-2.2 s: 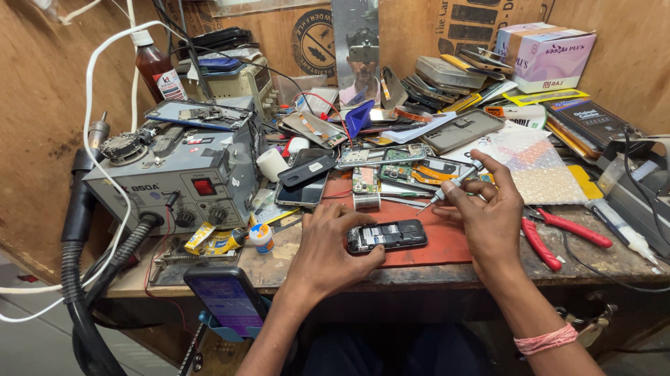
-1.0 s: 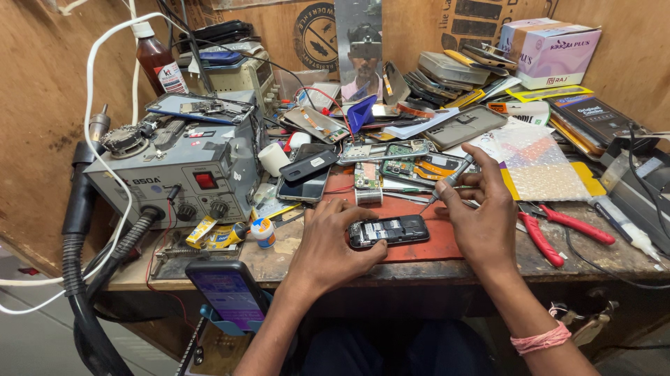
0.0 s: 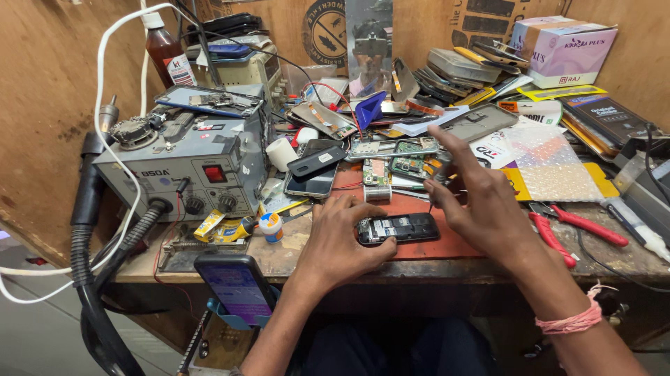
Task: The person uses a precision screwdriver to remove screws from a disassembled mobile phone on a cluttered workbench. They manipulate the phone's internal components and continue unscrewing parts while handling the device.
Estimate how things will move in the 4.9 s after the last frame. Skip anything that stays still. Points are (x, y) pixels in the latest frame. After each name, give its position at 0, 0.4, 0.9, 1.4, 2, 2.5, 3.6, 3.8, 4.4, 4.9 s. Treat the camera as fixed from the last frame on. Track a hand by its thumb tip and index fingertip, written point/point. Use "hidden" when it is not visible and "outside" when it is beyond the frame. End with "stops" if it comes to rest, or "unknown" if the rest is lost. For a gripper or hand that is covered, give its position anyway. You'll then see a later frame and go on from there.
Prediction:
right hand: (430, 186)/(431, 133) (426, 187)/(432, 144) (430, 179)/(424, 133) (433, 185)/(431, 142) (432, 192)/(432, 147) (432, 187)/(439, 144) (433, 186)/(441, 143) (440, 186)/(440, 141) (436, 186)/(438, 140) (424, 188)/(424, 145)

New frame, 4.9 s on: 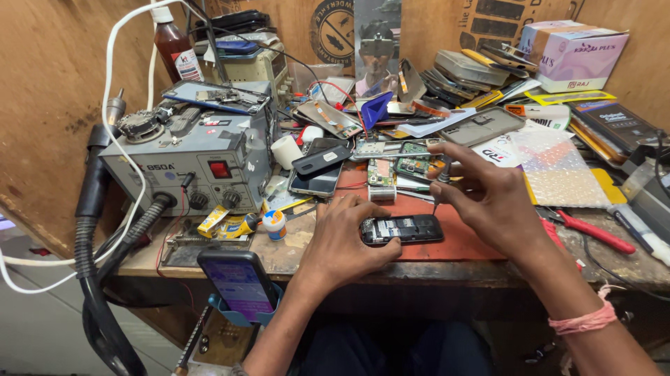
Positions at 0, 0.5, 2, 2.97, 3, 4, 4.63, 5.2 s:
right hand: (432, 188)/(432, 146) (438, 190)/(438, 148) (426, 188)/(429, 154) (419, 189)/(424, 152) (419, 187)/(425, 151) (437, 186)/(444, 147) (440, 191)/(447, 152) (442, 185)/(468, 137)

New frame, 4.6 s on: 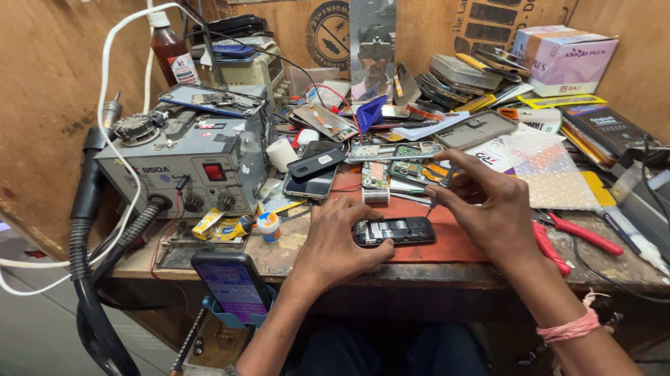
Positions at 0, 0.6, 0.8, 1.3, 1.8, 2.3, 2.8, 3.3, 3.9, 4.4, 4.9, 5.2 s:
silver precision screwdriver: (443, 185) (445, 182) (461, 178) (464, 183) stops
left hand: (385, 246)/(373, 220) (385, 245)/(375, 214) (387, 242)/(374, 213) (374, 215)/(368, 190) (140, 111)/(129, 86) (146, 123)/(128, 113) (148, 115)/(141, 107) (147, 118)/(135, 110) (110, 133)/(121, 112) (105, 135)/(115, 117) (105, 132)/(109, 119) (104, 120)/(95, 115)
right hand: (431, 192)/(438, 154) (433, 187)/(457, 140) (444, 185)/(473, 144) (450, 186)/(476, 152) stops

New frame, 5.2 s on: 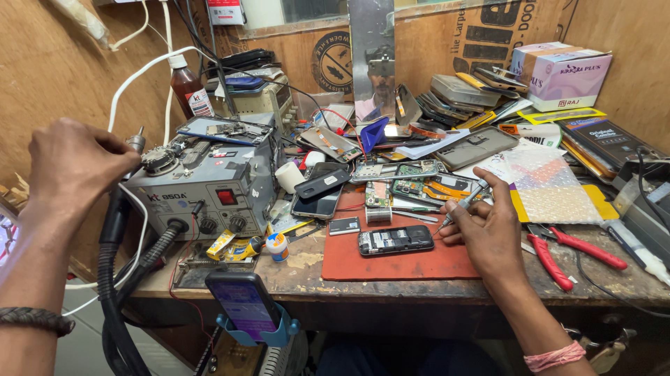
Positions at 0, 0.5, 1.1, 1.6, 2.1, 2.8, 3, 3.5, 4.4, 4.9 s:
silver precision screwdriver: (464, 204) (465, 205) (467, 204) (467, 205) (462, 201) (380, 203) (374, 209) (381, 204) (454, 204) (480, 204)
pinch of tiny screws: (140, 159) (294, 187) (348, 243) stops
left hand: (128, 153)/(121, 150) (282, 193)/(284, 183) (336, 243)/(345, 232) (343, 237)/(344, 228) (336, 225)/(348, 216) (320, 223)/(336, 219) (321, 223)/(336, 221) (327, 224)/(340, 222) (378, 261)/(371, 225) (374, 263)/(374, 225)
right hand: (451, 204)/(476, 171) (451, 205)/(476, 173) (453, 204)/(478, 171) (456, 202)/(479, 172) (462, 196)/(483, 167) (376, 207)/(391, 160) (373, 214)/(385, 166) (381, 209)/(394, 164) (466, 202)/(476, 179) (493, 201)/(507, 179)

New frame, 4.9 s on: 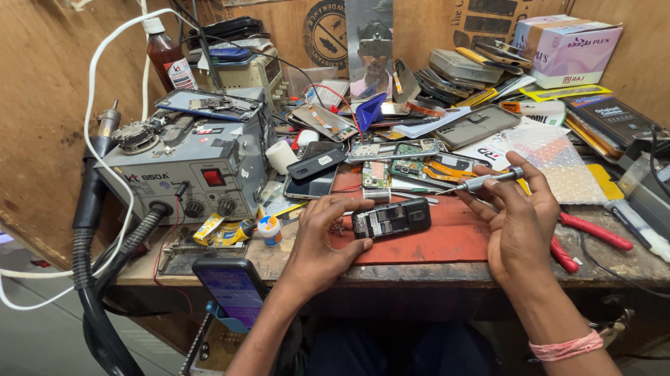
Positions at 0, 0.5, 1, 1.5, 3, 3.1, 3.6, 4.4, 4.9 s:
silver precision screwdriver: (479, 183) (476, 182) (468, 182) (455, 186) (408, 209) (407, 209) (406, 210) (406, 211) (427, 196)
left hand: (368, 244)/(369, 205) (369, 243)/(371, 205) (369, 245)/(371, 206) (372, 241)/(368, 209) (355, 238)/(364, 214) (355, 238)/(365, 215) (356, 240)/(367, 217) (370, 249)/(366, 239) (371, 248)/(371, 240)
right hand: (493, 180)/(508, 156) (489, 181)/(504, 152) (481, 174)/(491, 145) (463, 182)/(477, 156) (414, 206)/(419, 173) (415, 206)/(418, 173) (413, 208)/(417, 174) (413, 207)/(418, 175) (433, 191)/(445, 163)

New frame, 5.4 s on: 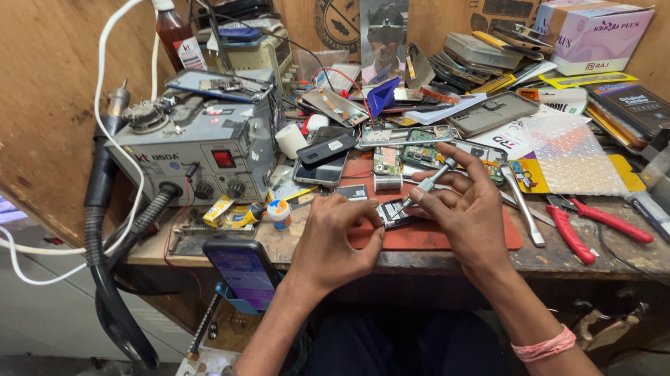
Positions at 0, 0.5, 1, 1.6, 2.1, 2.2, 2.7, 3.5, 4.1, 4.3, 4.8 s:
silver precision screwdriver: (428, 184) (429, 185) (429, 186) (425, 188) (422, 189) (422, 189) (422, 189) (411, 194) (413, 193) (415, 192) (398, 196)
right hand: (416, 193)/(438, 146) (420, 194)/(441, 149) (420, 194)/(441, 149) (413, 199)/(434, 151) (411, 198)/(431, 154) (412, 199)/(431, 153) (409, 200)/(429, 154) (397, 210)/(414, 152) (400, 208)/(419, 151) (402, 207)/(424, 148) (380, 212)/(387, 154)

